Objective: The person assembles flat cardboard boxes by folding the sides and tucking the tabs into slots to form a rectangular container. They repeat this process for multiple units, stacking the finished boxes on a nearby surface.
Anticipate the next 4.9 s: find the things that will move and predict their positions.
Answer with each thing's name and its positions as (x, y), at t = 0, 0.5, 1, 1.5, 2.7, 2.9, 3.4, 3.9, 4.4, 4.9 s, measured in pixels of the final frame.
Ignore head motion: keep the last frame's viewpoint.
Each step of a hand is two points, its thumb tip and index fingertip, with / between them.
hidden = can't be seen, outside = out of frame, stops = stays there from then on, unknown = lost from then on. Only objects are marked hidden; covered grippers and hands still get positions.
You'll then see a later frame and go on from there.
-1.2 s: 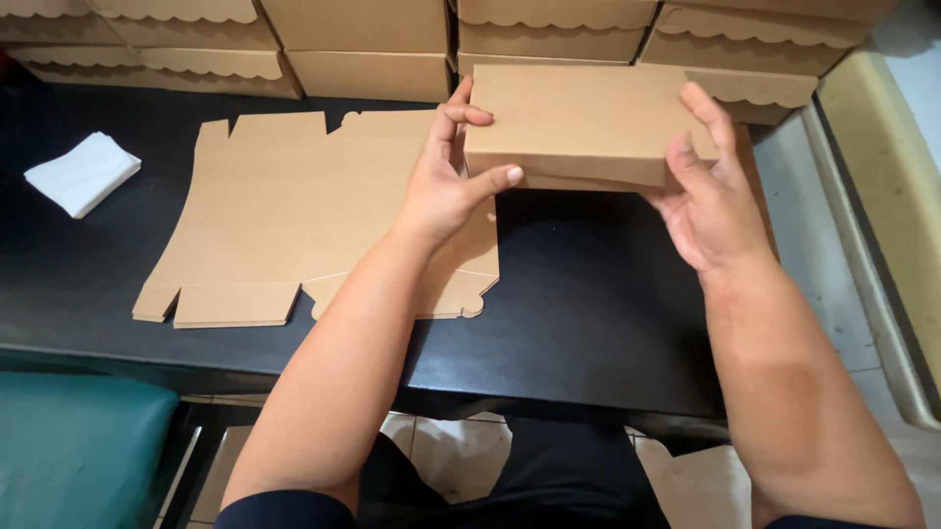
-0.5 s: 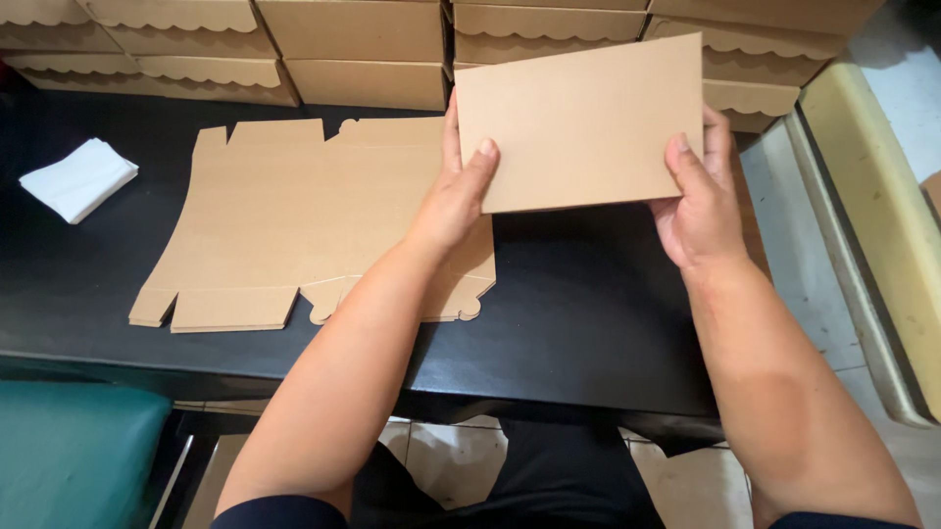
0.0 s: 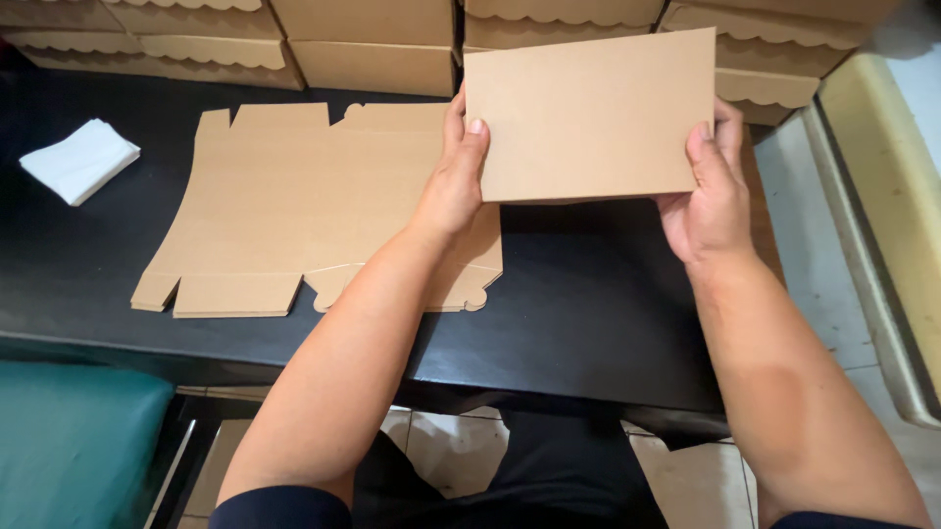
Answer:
assembled brown cardboard box: (588, 118) (519, 77) (596, 124) (593, 121) (575, 84) (591, 98) (585, 84) (580, 89) (642, 79) outside
left hand: (476, 117)/(477, 78) (414, 101)/(470, 94) (472, 117)/(500, 100) (473, 118)/(504, 106) (451, 109)/(492, 113) (461, 113)/(500, 116) (462, 110)/(502, 111) (467, 110)/(488, 96) (535, 144)/(535, 111) (571, 183)/(583, 147)
right hand: (704, 122)/(698, 95) (749, 115)/(673, 89) (694, 140)/(660, 111) (701, 132)/(661, 111) (680, 148)/(644, 124) (688, 132)/(646, 117) (700, 130)/(666, 108) (751, 112)/(678, 107) (698, 154)/(768, 101) outside

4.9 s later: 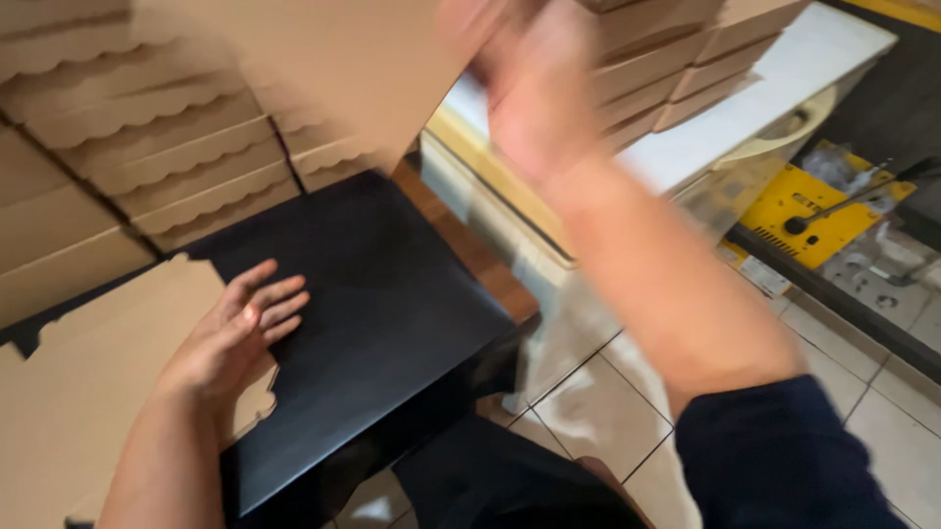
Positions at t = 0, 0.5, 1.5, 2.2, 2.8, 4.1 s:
assembled brown cardboard box: (331, 62) outside hidden hidden hidden hidden
flat die-cut cardboard sheet: (73, 411) (73, 411) (73, 411) (73, 411) (73, 411) (9, 502)
left hand: (252, 308)/(273, 265) (280, 311)/(274, 293) (265, 308)/(261, 297) (71, 298)/(27, 294) (64, 406)/outside (78, 397)/(21, 400)
right hand: (491, 10)/outside outside outside/(799, 5) (455, 294)/(442, 266) (197, 355)/(198, 354) (187, 367)/(189, 352)

